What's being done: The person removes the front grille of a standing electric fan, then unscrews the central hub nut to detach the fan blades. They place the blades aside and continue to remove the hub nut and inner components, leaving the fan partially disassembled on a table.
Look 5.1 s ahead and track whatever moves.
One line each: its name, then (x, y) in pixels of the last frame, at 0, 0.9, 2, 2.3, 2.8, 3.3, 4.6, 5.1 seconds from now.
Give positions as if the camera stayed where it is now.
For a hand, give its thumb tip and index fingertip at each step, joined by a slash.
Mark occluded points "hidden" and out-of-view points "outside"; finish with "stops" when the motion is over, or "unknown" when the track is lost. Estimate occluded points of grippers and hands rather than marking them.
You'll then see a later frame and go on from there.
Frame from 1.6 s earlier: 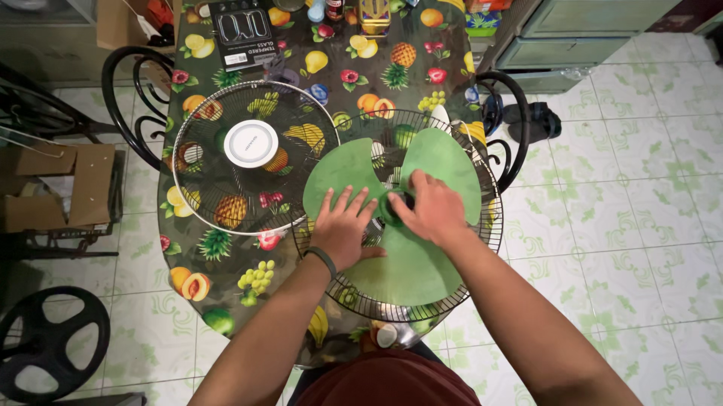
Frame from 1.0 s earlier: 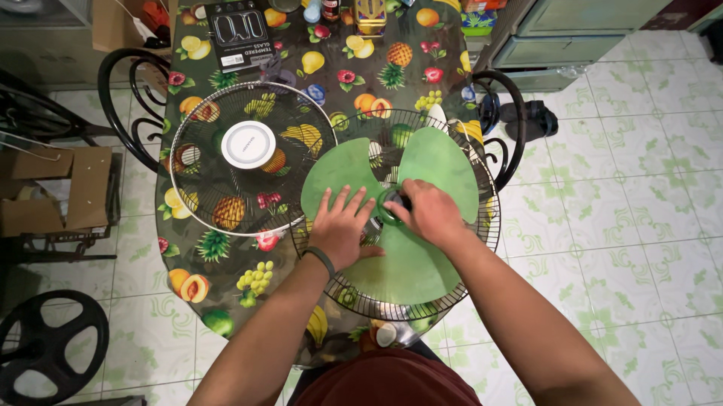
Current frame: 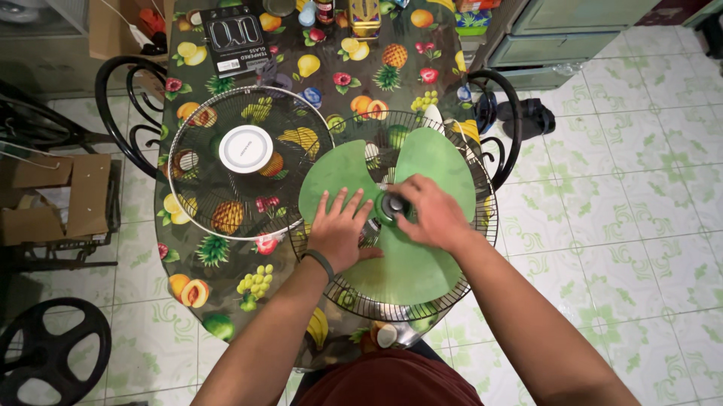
right hand: (399, 215)/(397, 193) (385, 205)/(402, 195) (388, 205)/(397, 195) (396, 215)/(389, 200) (396, 215)/(388, 197) (392, 203)/(405, 188) (399, 212)/(393, 196) (404, 208)/(412, 192)

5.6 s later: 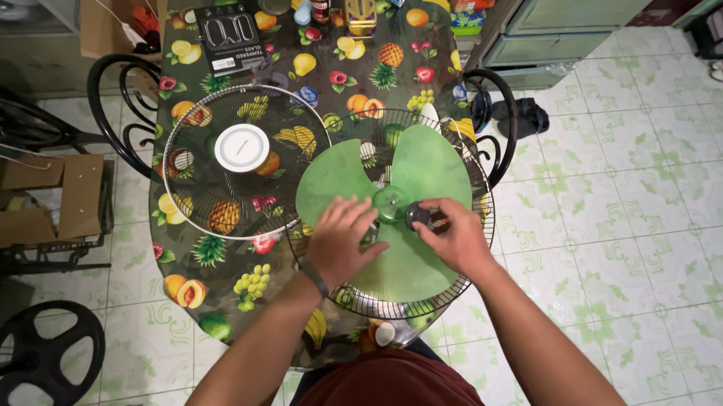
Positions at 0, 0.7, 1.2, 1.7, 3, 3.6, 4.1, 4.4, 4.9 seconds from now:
black hub nut cap: (418, 215) (385, 239) (352, 252) (325, 256) (351, 231) (363, 229) stops
left hand: (386, 245)/(373, 209) (354, 231)/(362, 226) (330, 217)/(371, 226) (326, 228)/(331, 243) (357, 204)/(359, 208) (371, 209)/(371, 210) stops
right hand: (417, 226)/(423, 205) (383, 255)/(395, 211) (354, 272)/(361, 211) (402, 235)/(423, 189) (421, 203)/(410, 216) (415, 206)/(402, 213) stops

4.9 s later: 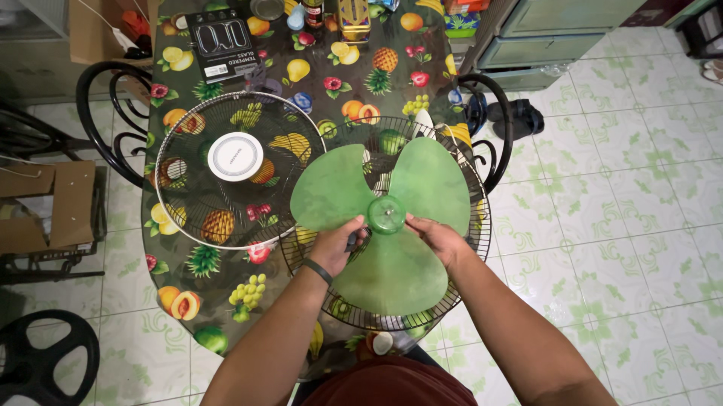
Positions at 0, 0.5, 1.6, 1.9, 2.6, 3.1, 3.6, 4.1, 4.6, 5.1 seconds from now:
black hub nut cap: (351, 240) (351, 239) (336, 241) (280, 254) (254, 276) (264, 290) stops
left hand: (360, 218)/(360, 218) (358, 218)/(358, 218) (346, 251)/(346, 242) (295, 260)/(288, 243) (267, 278)/(246, 259) (276, 296)/(260, 279) (288, 261)/(274, 244) (318, 253)/(314, 240) (333, 243)/(340, 230) (359, 245)/(360, 229)
right hand: (409, 214)/(397, 219) (410, 215)/(401, 219) (376, 232)/(382, 192) (378, 234)/(384, 195) (368, 233)/(378, 191) stops

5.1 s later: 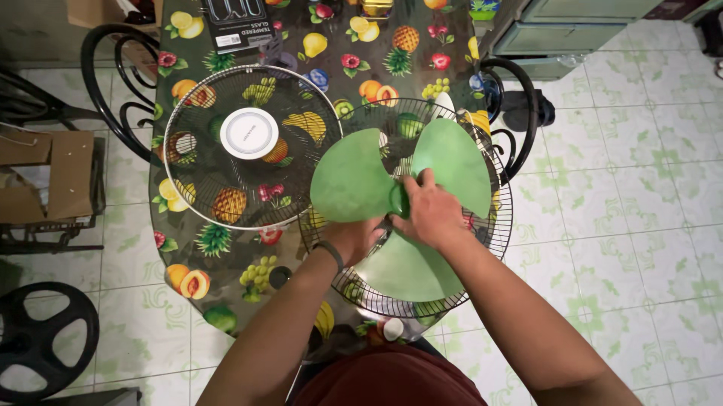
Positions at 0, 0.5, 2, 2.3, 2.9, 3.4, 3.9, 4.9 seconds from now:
green three-blade fan propeller: (401, 201) (402, 200) (402, 195) (405, 197) (424, 179) (404, 212) (374, 229) (335, 252)
left hand: (381, 232)/(381, 215) (392, 228)/(387, 209) (392, 220)/(386, 205) (395, 218)/(389, 190) (389, 214)/(388, 199) (369, 240)/(393, 218) (362, 246)/(367, 232) (331, 264)/(339, 254)
right hand: (393, 222)/(405, 178) (394, 222)/(402, 181) (394, 218)/(402, 177) (397, 217)/(402, 174) (416, 205)/(423, 156) (391, 238)/(403, 184) (371, 256)/(385, 216) (347, 280)/(350, 265)

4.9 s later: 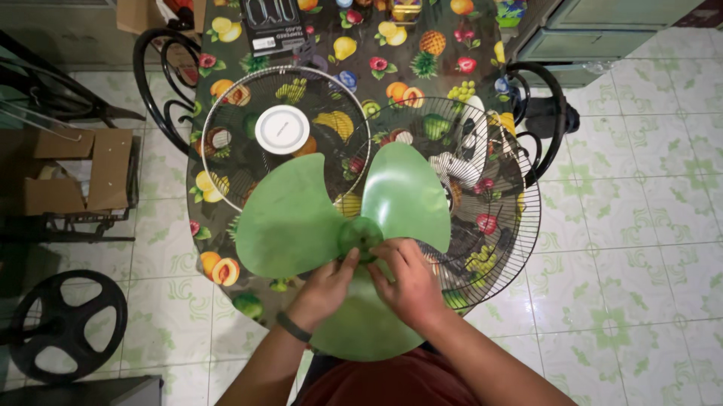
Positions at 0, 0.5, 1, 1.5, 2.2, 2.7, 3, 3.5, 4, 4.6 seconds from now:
green three-blade fan propeller: (360, 239) (315, 242) (252, 258) (250, 274) (265, 271) (280, 273) (294, 272) (306, 265) (307, 252) (313, 268)
black hub nut cap: (307, 263) (307, 263) (307, 263) (307, 263) (328, 272) (341, 284) (328, 269) (320, 257) (322, 257) (317, 266)
left hand: (356, 251)/(362, 243) (312, 261)/(316, 256) (240, 276)/(247, 270) (236, 287)/(242, 288) (252, 283)/(258, 289) (268, 282)/(273, 289) (285, 281)/(285, 293) (299, 277)/(289, 284) (295, 258)/(289, 267) (301, 283)/(298, 293)
right hand: (372, 265)/(376, 250) (327, 280)/(325, 269) (324, 282)/(331, 280) (327, 284)/(329, 272) (325, 286)/(327, 267) (337, 293)/(346, 277) (321, 279)/(326, 261) (311, 268)/(314, 251) (313, 266)/(315, 249) (306, 275)/(306, 259)

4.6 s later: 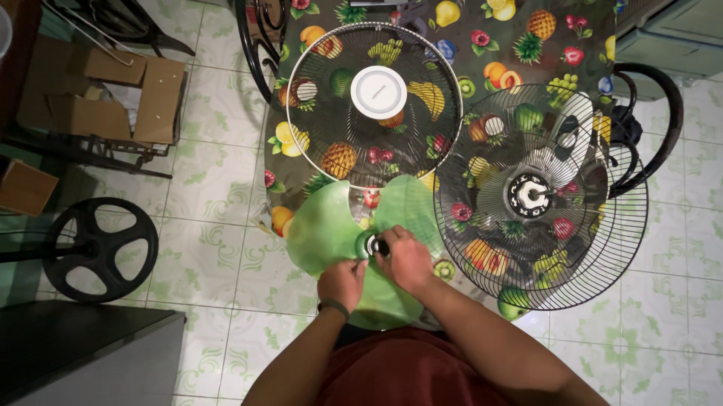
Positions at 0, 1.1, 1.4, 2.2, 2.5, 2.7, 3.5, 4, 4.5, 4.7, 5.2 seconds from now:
left hand: (366, 262)/(359, 270) (331, 246)/(346, 247) (342, 247)/(361, 238) (491, 234)/(485, 192) (528, 219)/(525, 181) (531, 217)/(532, 182) (520, 227)/(520, 180) (519, 224)/(517, 179) (518, 224)/(516, 178) (519, 224)/(517, 179) (532, 226)/(523, 178)
right hand: (378, 256)/(380, 240) (370, 277)/(379, 240) (423, 276)/(430, 236) (549, 242)/(582, 213) (565, 233)/(599, 200) (566, 232)/(597, 195) (531, 211)/(551, 190) (532, 210)/(547, 187) (535, 213)/(543, 186) (540, 215)/(543, 187) (524, 205)/(554, 192)

